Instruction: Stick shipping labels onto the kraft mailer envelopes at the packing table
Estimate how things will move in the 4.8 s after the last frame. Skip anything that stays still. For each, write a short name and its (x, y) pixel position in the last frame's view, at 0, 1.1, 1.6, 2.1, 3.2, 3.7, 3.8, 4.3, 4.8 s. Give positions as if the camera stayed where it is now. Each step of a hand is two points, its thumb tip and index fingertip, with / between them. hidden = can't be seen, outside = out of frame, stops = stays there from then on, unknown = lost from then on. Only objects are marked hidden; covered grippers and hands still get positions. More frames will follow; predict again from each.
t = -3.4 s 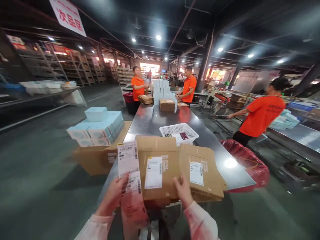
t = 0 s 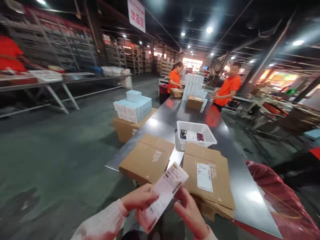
strip of shipping labels: (162, 196) (130, 182) (134, 168) (137, 152) (133, 176) (122, 169) (120, 167) (130, 156) (142, 162)
flat kraft mailer: (147, 158) (147, 158) (154, 160) (196, 168) (197, 167) (197, 167) (197, 167) (197, 167) hidden
flat kraft mailer: hidden hidden hidden (156, 162) (156, 162) (156, 162) (156, 162) (155, 158) (206, 173)
left hand: (157, 200)/(157, 205) (122, 197)/(130, 198) unknown
right hand: (180, 196)/(178, 188) (148, 147)/(155, 143) (159, 169)/(161, 169) (212, 177)/(219, 174) (142, 154)/(146, 157) (129, 175)/(131, 164) (132, 183)/(131, 175) (162, 165)/(169, 161) (174, 173)/(183, 165)

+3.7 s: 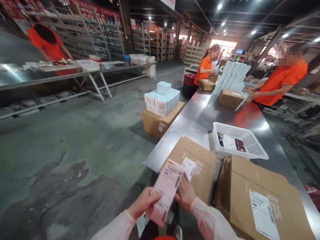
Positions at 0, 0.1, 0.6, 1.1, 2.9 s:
strip of shipping labels: (168, 183) (166, 181) (176, 168) (205, 194) (174, 166)
flat kraft mailer: (191, 169) (191, 169) (194, 169) (279, 216) (279, 216)
right hand: (173, 189)/(173, 174) (179, 201)/(175, 189) (218, 192)/(222, 184) (258, 227)/(258, 207) (204, 191)/(208, 182)

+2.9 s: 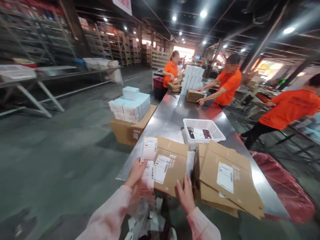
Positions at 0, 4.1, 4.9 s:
strip of shipping labels: (147, 167) (182, 191) (159, 198)
left hand: (152, 159)/(152, 161) (183, 197)/(183, 193) (162, 190)/(160, 191)
right hand: (177, 180)/(182, 172) (195, 211)/(185, 197) (162, 174)/(162, 176)

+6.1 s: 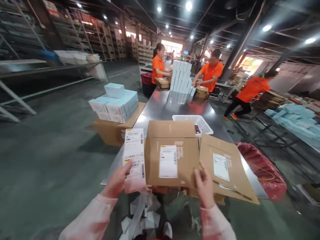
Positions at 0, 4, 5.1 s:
strip of shipping labels: hidden (132, 209) (141, 172)
flat kraft mailer: hidden (150, 162) (231, 166)
right hand: (197, 172)/(200, 163) (147, 155)/(154, 147) (249, 176)/(258, 168)

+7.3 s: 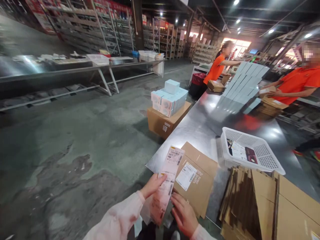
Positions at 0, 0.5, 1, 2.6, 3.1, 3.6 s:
strip of shipping labels: (166, 184) (181, 168) (212, 219) hidden (184, 151) (221, 232)
flat kraft mailer: (193, 177) (207, 179) outside stops
left hand: (168, 173)/(170, 178) (185, 160)/(185, 162) (201, 215)/(200, 213) unknown
right hand: (176, 206)/(172, 194) (226, 211)/(226, 201) outside/(264, 234) unknown

